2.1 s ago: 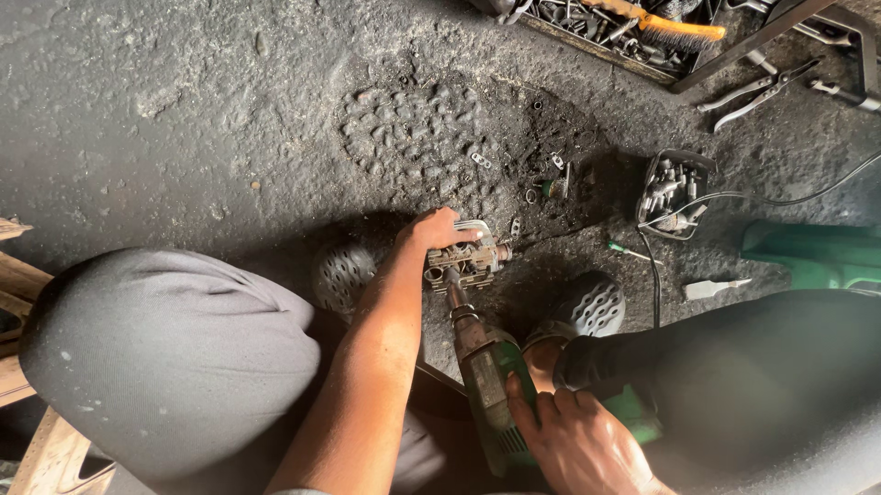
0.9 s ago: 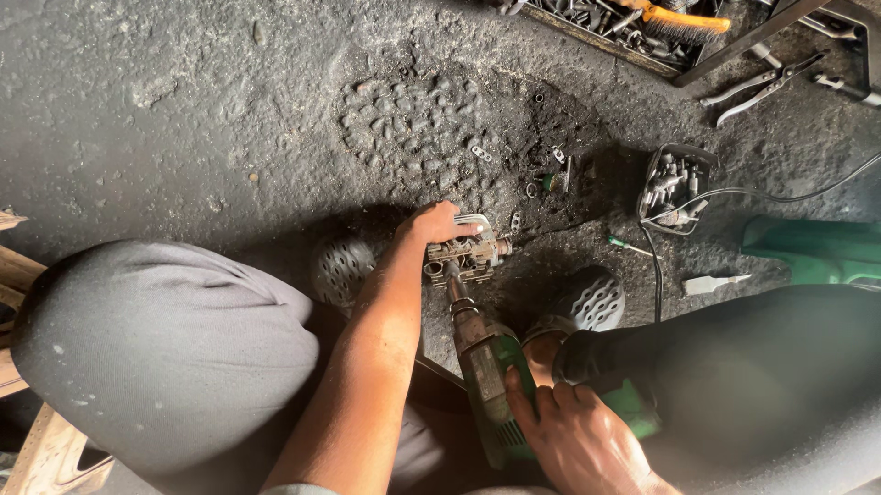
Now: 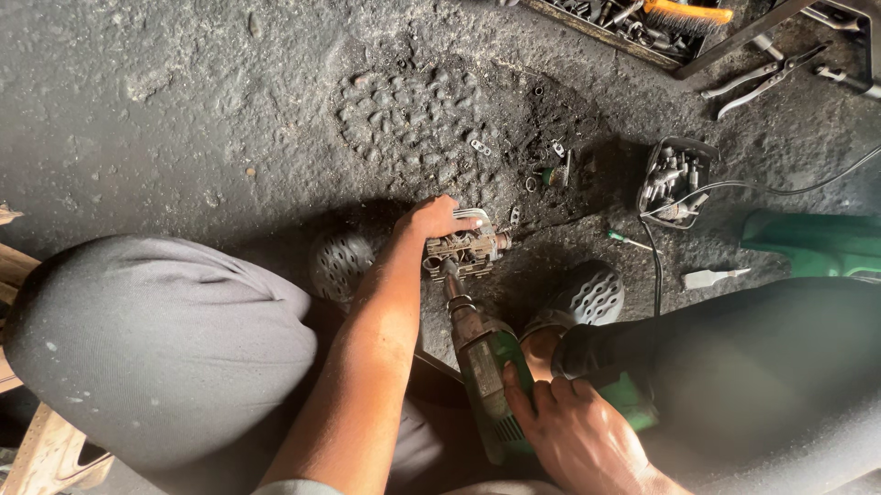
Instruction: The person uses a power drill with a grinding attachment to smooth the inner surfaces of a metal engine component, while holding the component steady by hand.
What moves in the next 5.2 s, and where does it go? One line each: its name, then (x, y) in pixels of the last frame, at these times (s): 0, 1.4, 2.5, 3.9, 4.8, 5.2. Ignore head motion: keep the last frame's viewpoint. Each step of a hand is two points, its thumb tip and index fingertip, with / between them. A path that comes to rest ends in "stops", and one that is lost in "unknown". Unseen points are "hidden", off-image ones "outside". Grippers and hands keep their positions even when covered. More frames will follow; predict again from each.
right hand: (549, 422)/(515, 364) (546, 421)/(513, 359) (541, 433)/(517, 362) (534, 451)/(518, 363) (539, 440)/(520, 363) (552, 436)/(522, 363)

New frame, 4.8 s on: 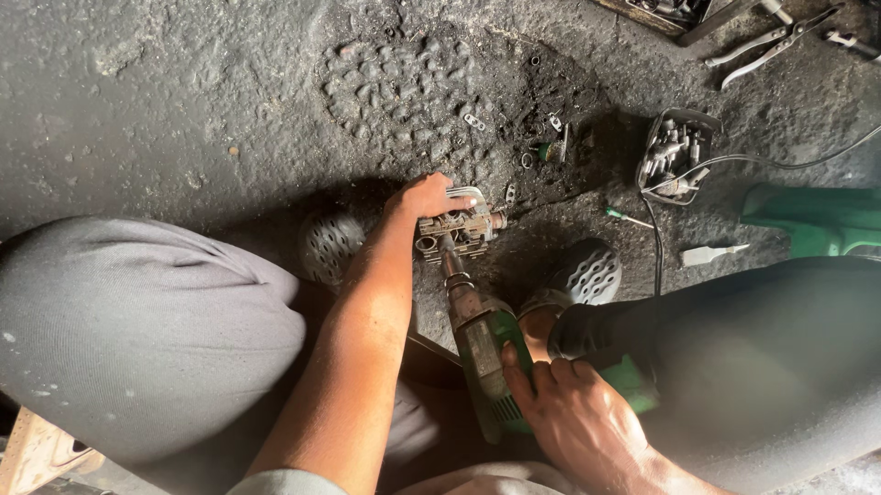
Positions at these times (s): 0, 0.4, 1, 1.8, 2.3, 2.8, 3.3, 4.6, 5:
slim grey drill attachment: (447, 243) (458, 258) (443, 251) stops
right hand: (538, 423)/(518, 346) (551, 418)/(520, 346) (550, 417)/(510, 349) (548, 411)/(509, 346) (548, 410)/(512, 345) stops

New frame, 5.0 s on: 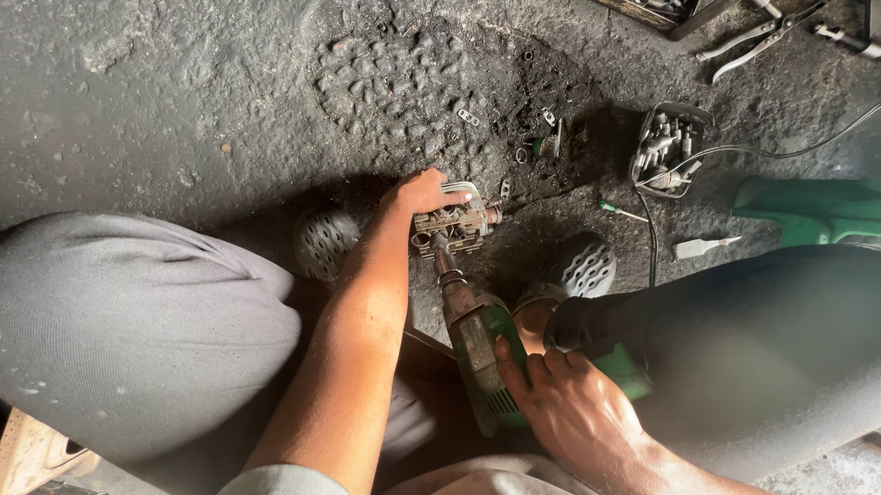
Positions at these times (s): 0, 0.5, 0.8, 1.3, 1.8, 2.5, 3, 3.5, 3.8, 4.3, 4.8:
green power drill: (489, 355) (488, 355) (489, 356) (487, 357) (505, 369) (513, 368) (511, 366) stops
metal engine cylinder head: (450, 219) (449, 220) (450, 219) (449, 218) (449, 219) (449, 214) (450, 154) (455, 163) (449, 163) (453, 154) (453, 154)
engine valve: hidden hidden hidden hidden hidden hidden hidden hidden hidden (447, 51) (371, 28)
slim grey drill attachment: (439, 241) (439, 243) (439, 243) (436, 246) (487, 284) (508, 283) (509, 282) (509, 280) (503, 280) (510, 282) (503, 286)
left hand: (469, 201)/(442, 199) (468, 202)/(443, 199) (467, 201)/(443, 197) (468, 200)/(442, 196) (464, 198)/(442, 192) (455, 205)/(433, 193) (451, 186)/(453, 158) (448, 166)/(446, 132) (434, 161)/(441, 140) (441, 24)/(434, 27) (301, 33)/(306, 67)
right hand: (547, 396)/(505, 337) (545, 397)/(503, 336) (544, 398)/(503, 336) (543, 398)/(502, 338) (547, 415)/(514, 352) (545, 412)/(520, 348) (544, 408)/(521, 352) (544, 404)/(521, 347) (540, 402)/(517, 349) (544, 400)/(520, 345) (536, 394)/(518, 341)

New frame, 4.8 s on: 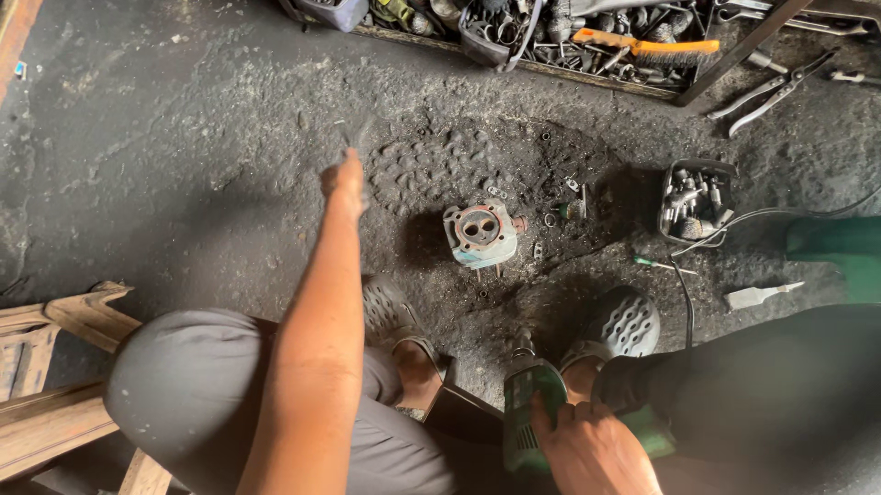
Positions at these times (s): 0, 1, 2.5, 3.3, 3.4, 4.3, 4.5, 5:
green power drill: (534, 410) (580, 301) (625, 334) (655, 328) (660, 327) (654, 323) (639, 327) (617, 333)
engine valve: (403, 141) (311, 131) stops
slim grey drill attachment: (523, 337) (530, 170) (568, 208) hidden hidden hidden hidden hidden
grinding stone bit with metal shank: hidden hidden hidden hidden hidden (623, 183) (580, 219) (543, 252)
left hand: (351, 153)/(357, 174) (560, 183)/(560, 190) (582, 221)/(582, 224) (600, 220)/(592, 210) (613, 216)/(605, 205) (626, 193)/(619, 172) (575, 213)/(576, 208) (557, 252)/(545, 248)
right hand: (564, 443)/(543, 390) (632, 354)/(594, 285) (700, 399)/(651, 314) (696, 396)/(672, 322) (694, 391)/(675, 323) (707, 386)/(678, 320) (703, 388)/(660, 319) (673, 384)/(631, 321)

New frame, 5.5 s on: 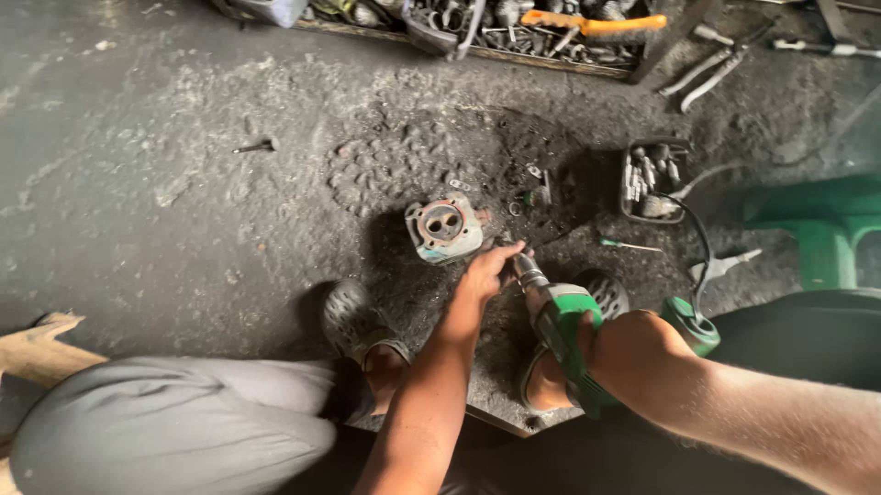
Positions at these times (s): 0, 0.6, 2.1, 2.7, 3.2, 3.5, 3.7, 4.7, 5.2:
green power drill: (571, 330) (573, 327) (572, 355) (572, 290) (563, 280) (539, 259) (521, 250) (514, 242) (498, 223)
metal engine cylinder head: (445, 227) (445, 227) (445, 227) (421, 226) (419, 217) (425, 202) stops
grinding stone bit with metal shank: (511, 245) (513, 242) hidden hidden (472, 257) (432, 212) (420, 205) (414, 194) (418, 200)
left hand: (518, 240)/(514, 242) (527, 237)/(520, 241) (503, 240)/(510, 255) (428, 215)/(412, 211) (439, 188)/(429, 192) (445, 172)/(432, 169) (448, 169)/(431, 161) (442, 172)/(431, 162) (444, 176)/(434, 164)
right hand: (633, 369)/(588, 314) (643, 369)/(594, 312) (648, 387)/(600, 337) (645, 307)/(594, 274) (608, 325)/(585, 260) (576, 317)/(578, 234) (540, 305)/(547, 221) (542, 289)/(543, 214) (544, 251)/(505, 188)

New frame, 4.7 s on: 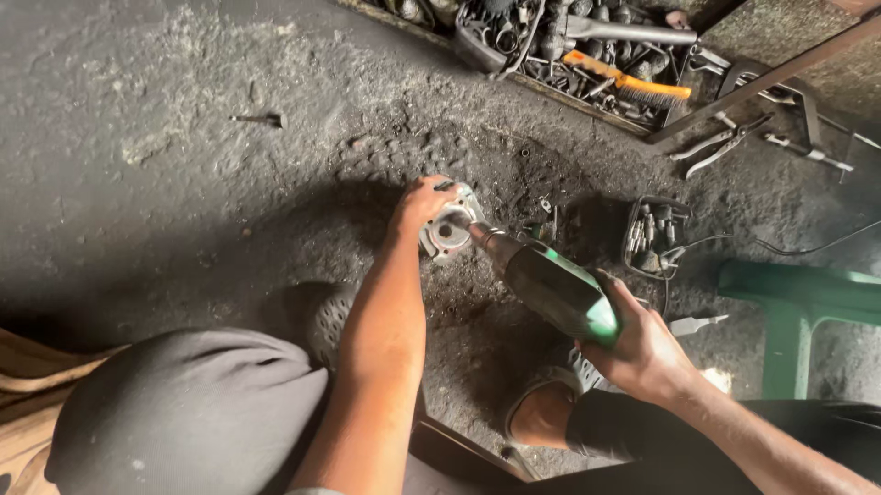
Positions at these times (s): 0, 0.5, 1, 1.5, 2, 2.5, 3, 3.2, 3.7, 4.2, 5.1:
green power drill: (559, 292) (542, 269) (553, 257) (547, 240) (556, 269) (540, 252) (565, 222) (576, 214) (581, 188) (578, 191) (575, 226)
metal engine cylinder head: (450, 221) (452, 221) (480, 213) (461, 216) stops
grinding stone bit with metal shank: (461, 221) (463, 228) (485, 215) (466, 220) (468, 225) (463, 221) (463, 223) (467, 222) (475, 221) (478, 220) (471, 223)
left hand: (461, 195)/(448, 181) (460, 199)/(449, 183) (489, 190)/(481, 179) (467, 193)/(461, 189) (464, 195)/(460, 189) (470, 193)/(463, 182) (463, 199)/(460, 192) stops
right hand: (583, 345)/(592, 271) (584, 305)/(555, 236) (610, 290)/(557, 218) (597, 283)/(557, 216) (627, 275)/(557, 240) (603, 280)/(554, 239) (620, 267)/(581, 211) (620, 255)/(605, 217) (618, 222)/(614, 213) (623, 235)/(605, 201) (630, 268)/(581, 213)

